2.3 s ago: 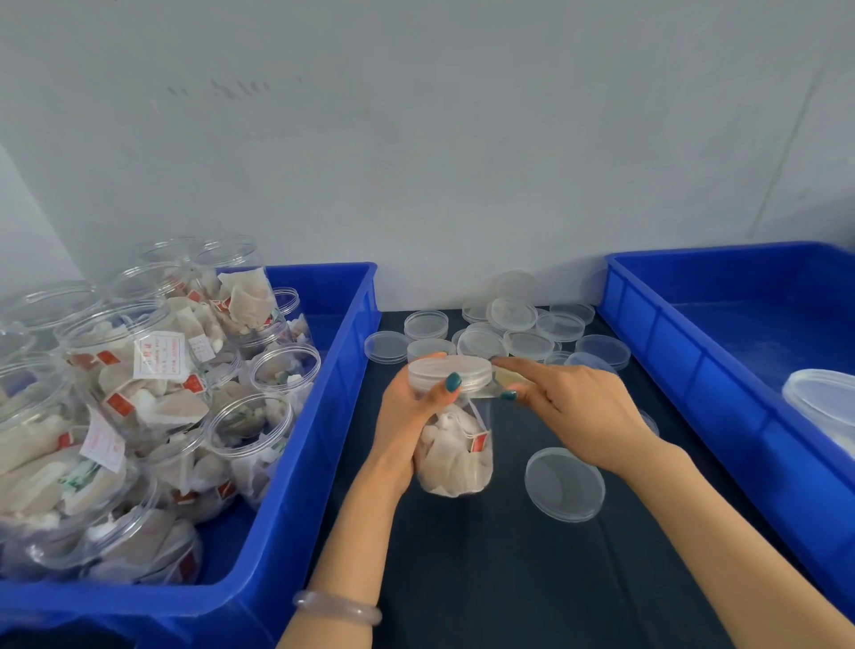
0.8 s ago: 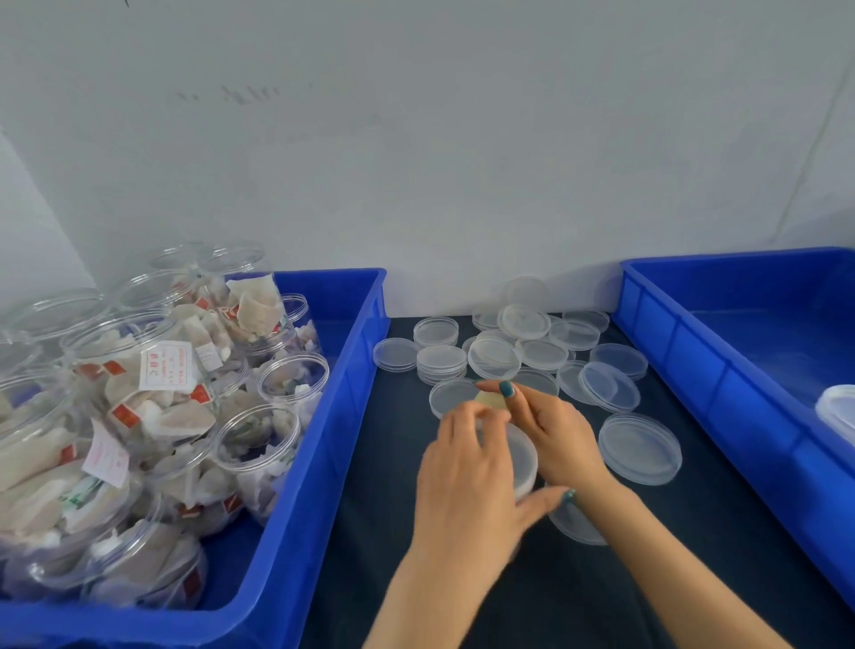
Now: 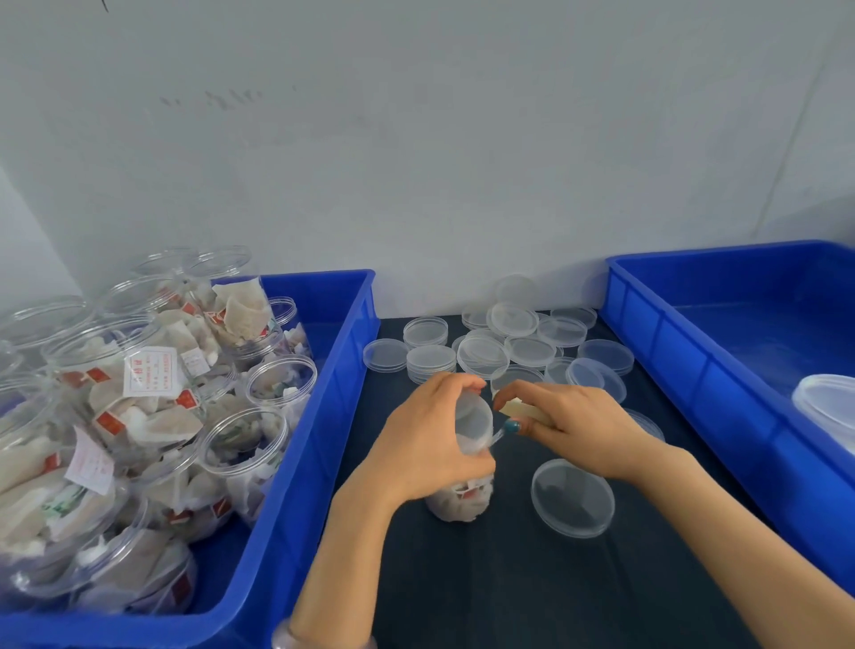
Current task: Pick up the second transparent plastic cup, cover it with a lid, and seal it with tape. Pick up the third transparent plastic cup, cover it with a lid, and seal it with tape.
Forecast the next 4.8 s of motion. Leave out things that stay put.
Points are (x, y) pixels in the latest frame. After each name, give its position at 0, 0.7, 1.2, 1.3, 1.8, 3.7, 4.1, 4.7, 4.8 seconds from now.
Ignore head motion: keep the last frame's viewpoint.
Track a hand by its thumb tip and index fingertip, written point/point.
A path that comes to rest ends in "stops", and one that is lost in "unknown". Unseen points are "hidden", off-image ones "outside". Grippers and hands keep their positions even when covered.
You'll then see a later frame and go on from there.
clear plastic cup of sachets: (251, 464) (251, 464) (251, 464) (251, 464) (251, 464) (251, 464) (251, 464) (244, 432) (243, 427)
yellowish tape roll: (529, 411) (527, 394) (526, 383) (530, 388) (537, 379) (533, 424) stops
left hand: (493, 457)/(485, 382) (502, 441)/(497, 390) (502, 426)/(476, 383) (505, 429)/(476, 388) (501, 412)/(478, 384) unknown
right hand: (508, 419)/(496, 403) (511, 413)/(488, 393) (505, 412)/(483, 372) (503, 413)/(476, 372) (513, 418)/(485, 384) unknown

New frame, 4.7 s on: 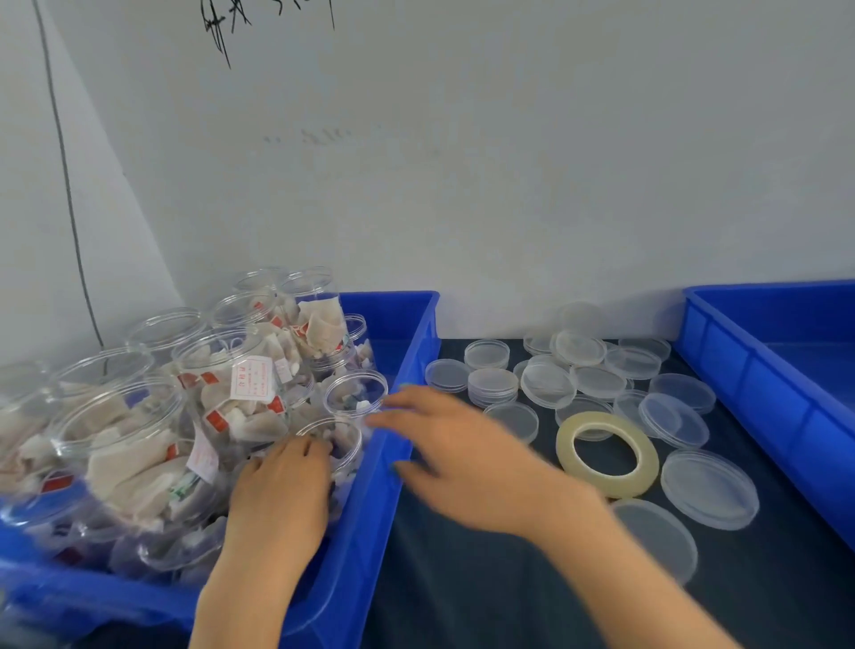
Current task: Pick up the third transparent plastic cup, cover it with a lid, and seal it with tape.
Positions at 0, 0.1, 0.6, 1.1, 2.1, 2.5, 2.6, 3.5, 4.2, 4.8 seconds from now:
clear plastic cup of sachets: (327, 444) (326, 439) (325, 403) (547, 464) (544, 471) (556, 460) (558, 461) (548, 443) (560, 452) (573, 462)
round translucent plastic lid: (655, 541) (655, 541) (655, 541) (655, 541) (533, 424) (568, 407) (571, 404) (552, 409) hidden hidden
yellowish tape roll: (607, 454) (607, 454) (607, 454) (607, 454) (607, 454) (607, 454) (607, 454) (607, 454) (641, 414) (631, 416)

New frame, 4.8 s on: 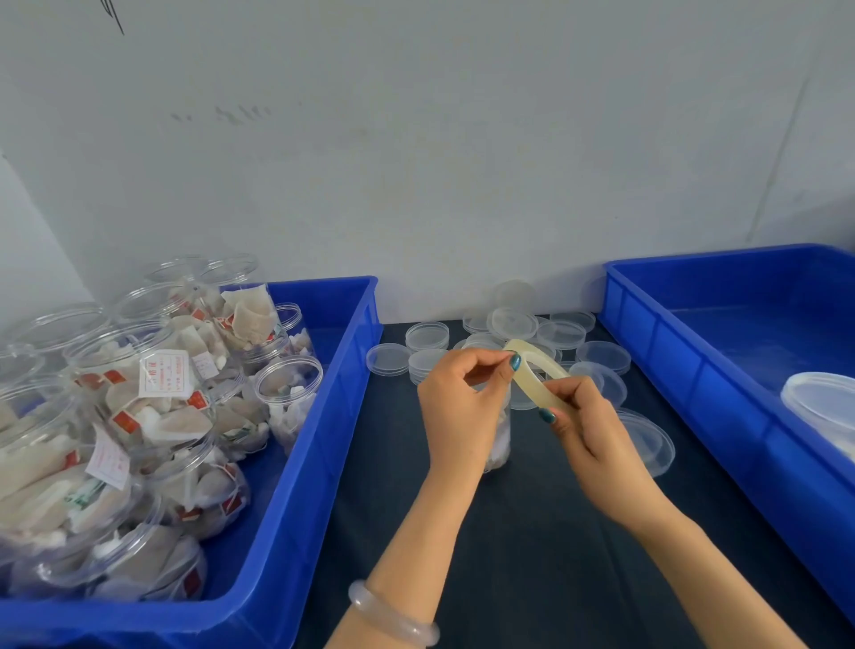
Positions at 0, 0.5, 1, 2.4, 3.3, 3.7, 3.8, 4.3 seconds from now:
clear plastic cup of sachets: (492, 431) (492, 431) (492, 431) (474, 406) (469, 430) (477, 441) (475, 447) (472, 440)
yellowish tape roll: (541, 379) (572, 370) (577, 379) (539, 372) (551, 415) (558, 439) (564, 438) (539, 410)
left hand: (512, 359)/(511, 356) (473, 396)/(472, 399) (432, 421)/(432, 424) (464, 396)/(449, 372) (474, 398)/(472, 388) (460, 398)/(458, 360) (460, 398)/(460, 362) (486, 427)/(443, 371)
right hand: (546, 411)/(538, 403) (539, 388)/(579, 411) (520, 409)/(570, 417) (505, 393)/(544, 405) (519, 374)/(530, 395) (514, 396)/(487, 386) (510, 405)/(488, 392) (508, 398)/(490, 381)

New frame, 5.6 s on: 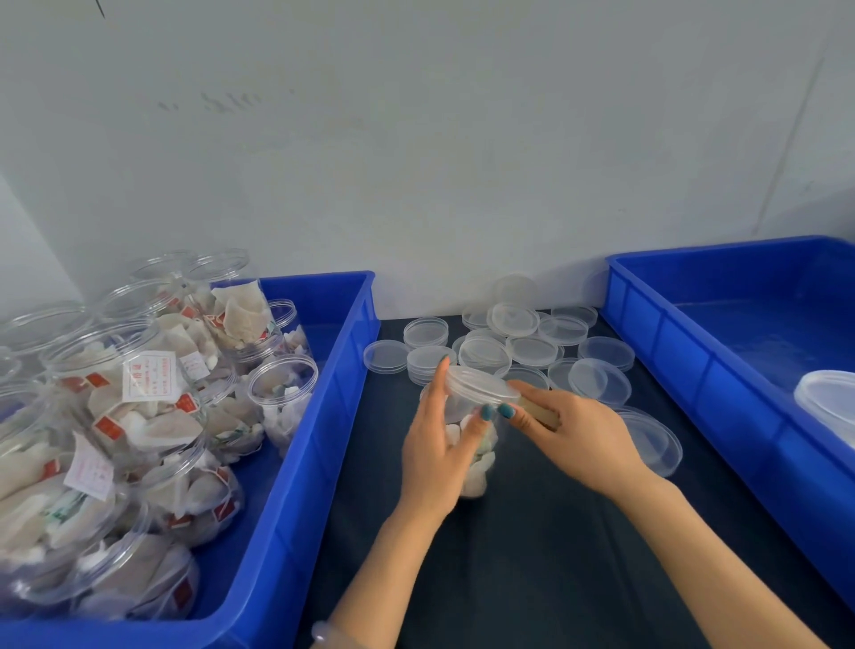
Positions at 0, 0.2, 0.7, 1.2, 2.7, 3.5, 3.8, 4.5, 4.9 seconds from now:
clear plastic cup of sachets: (470, 435) (471, 434) (472, 448) (478, 458) (492, 449) (489, 467) (488, 470) (487, 478) (501, 470)
round translucent plastic lid: (481, 385) (477, 384) (478, 391) (481, 395) (503, 401) (492, 398) (497, 405) (499, 415) (506, 431)
yellowish tape roll: (537, 404) (533, 401) (561, 398) (547, 397) (574, 375) (549, 425) (549, 442) stops
left hand: (499, 410)/(456, 358) (514, 433)/(450, 353) (500, 443)/(457, 374) (497, 449)/(477, 394) (531, 419)/(513, 370) (518, 405)/(497, 396) (520, 390)/(510, 407) (551, 421)/(520, 434) (534, 422)/(520, 411)
right hand: (508, 407)/(501, 376) (518, 408)/(503, 373) (542, 404)/(527, 365) (514, 398)/(493, 376) (546, 385)/(527, 385) (525, 471)/(515, 452) (492, 501)/(496, 394) (461, 484)/(483, 399) (474, 485)/(479, 431)

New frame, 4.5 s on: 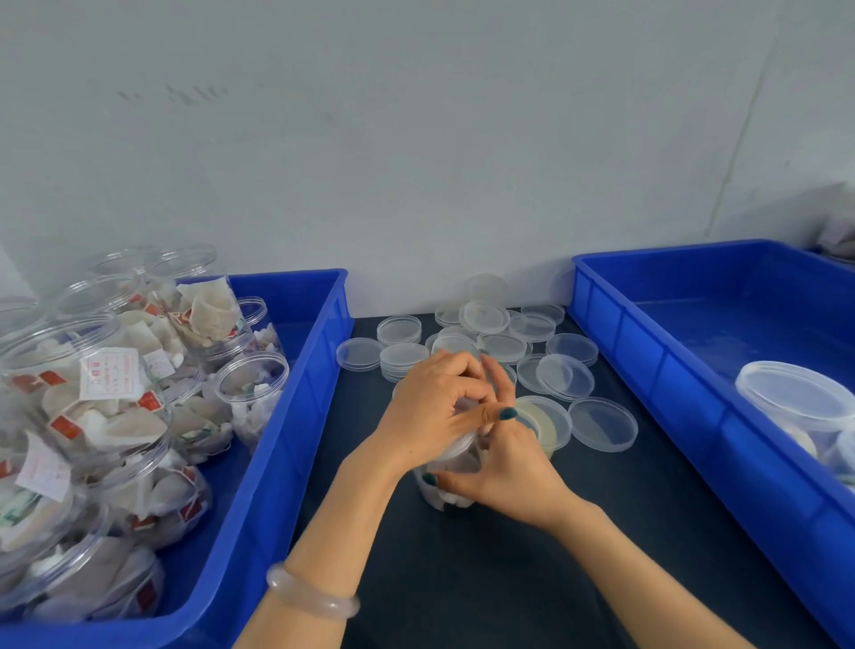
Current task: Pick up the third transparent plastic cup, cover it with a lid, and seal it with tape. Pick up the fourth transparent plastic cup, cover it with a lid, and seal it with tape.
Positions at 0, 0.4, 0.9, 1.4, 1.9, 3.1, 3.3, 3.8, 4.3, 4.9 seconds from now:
clear plastic cup of sachets: (454, 466) (467, 458) (721, 224) (729, 341) stops
clear plastic cup of sachets: (255, 400) (255, 400) (255, 400) (255, 400) (266, 376) (431, 418) (432, 418) (432, 420) (434, 425) (451, 427)
round translucent plastic lid: (465, 404) (471, 419) (742, 197) (735, 317) (743, 317) stops
round translucent plastic lid: (412, 392) (412, 392) (412, 392) (412, 392) (412, 392) (385, 392) (389, 389) (377, 389) (420, 371) (442, 377)
left hand: (517, 411)/(488, 426) (501, 413)/(487, 403) (424, 450)/(425, 438) (438, 462)/(439, 452) (270, 398)/(242, 350) (383, 387)/(373, 367) (407, 407)/(392, 376) (384, 415)/(373, 349) (445, 406)/(439, 322) (478, 376)/(430, 362)
right hand: (432, 474)/(453, 392) (444, 475)/(449, 423) (671, 232)/(760, 189) (705, 347)/(747, 328) (295, 400)/(269, 363) (410, 435)/(447, 375) (408, 447)/(451, 361) (407, 455)/(448, 371) (412, 457)/(441, 379) (409, 464)/(437, 392)

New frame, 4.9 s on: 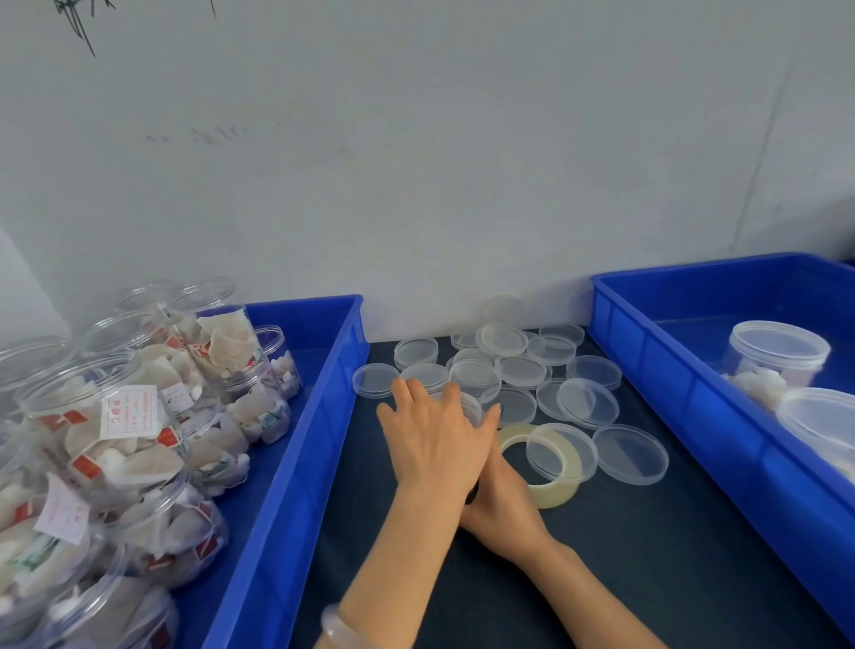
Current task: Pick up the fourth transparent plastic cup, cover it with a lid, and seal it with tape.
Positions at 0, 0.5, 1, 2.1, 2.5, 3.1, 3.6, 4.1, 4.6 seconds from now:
clear plastic cup of sachets: (468, 462) (458, 464) (467, 480) (463, 463) (451, 439) stops
yellowish tape roll: (538, 466) (538, 466) (538, 466) (536, 462) (538, 434) (535, 433) (553, 443) (547, 441) (550, 453)
left hand: (495, 406)/(445, 390) (489, 433)/(486, 386) (491, 424)/(497, 397) (500, 427)/(495, 390) (518, 436)/(515, 393) (530, 434)/(528, 432) (522, 463)/(517, 458) (514, 466)/(510, 458) (470, 469)/(471, 468)
right hand: (425, 499)/(453, 423) (427, 495)/(459, 433) (451, 497)/(453, 437) (518, 497)/(518, 469) (551, 463)/(530, 436) (541, 479)/(521, 437) (539, 465)/(534, 439) (556, 481)/(530, 440) (538, 455)/(567, 478)

